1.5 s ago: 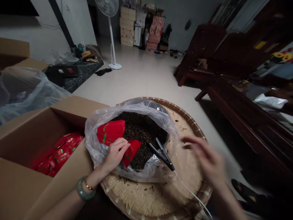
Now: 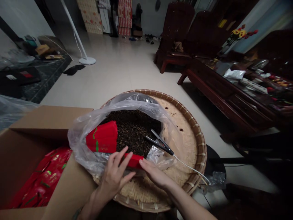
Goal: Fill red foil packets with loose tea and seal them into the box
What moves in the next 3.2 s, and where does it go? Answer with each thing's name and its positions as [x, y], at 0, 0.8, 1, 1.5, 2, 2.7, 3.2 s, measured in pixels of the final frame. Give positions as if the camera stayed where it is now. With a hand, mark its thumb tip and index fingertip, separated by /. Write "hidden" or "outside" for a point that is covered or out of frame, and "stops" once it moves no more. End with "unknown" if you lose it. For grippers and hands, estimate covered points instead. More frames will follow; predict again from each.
red foil packet: [134, 161] [122, 158] [120, 159] [125, 157] [126, 157] [131, 158] [130, 158]
handful of loose tea leaves: hidden hidden hidden hidden [142, 142] [138, 147] [137, 150]
left hand: [129, 167]/[130, 152] [121, 158]/[122, 147] [121, 159]/[119, 147] [119, 155]/[123, 151] [121, 154]/[123, 154] [131, 150]/[132, 142] [128, 149]/[129, 142]
right hand: [140, 159]/[129, 159] [133, 156]/[128, 140] [131, 155]/[126, 142] [134, 145]/[133, 139] [143, 135]/[139, 137] [143, 149]/[135, 143] [144, 155]/[134, 150]

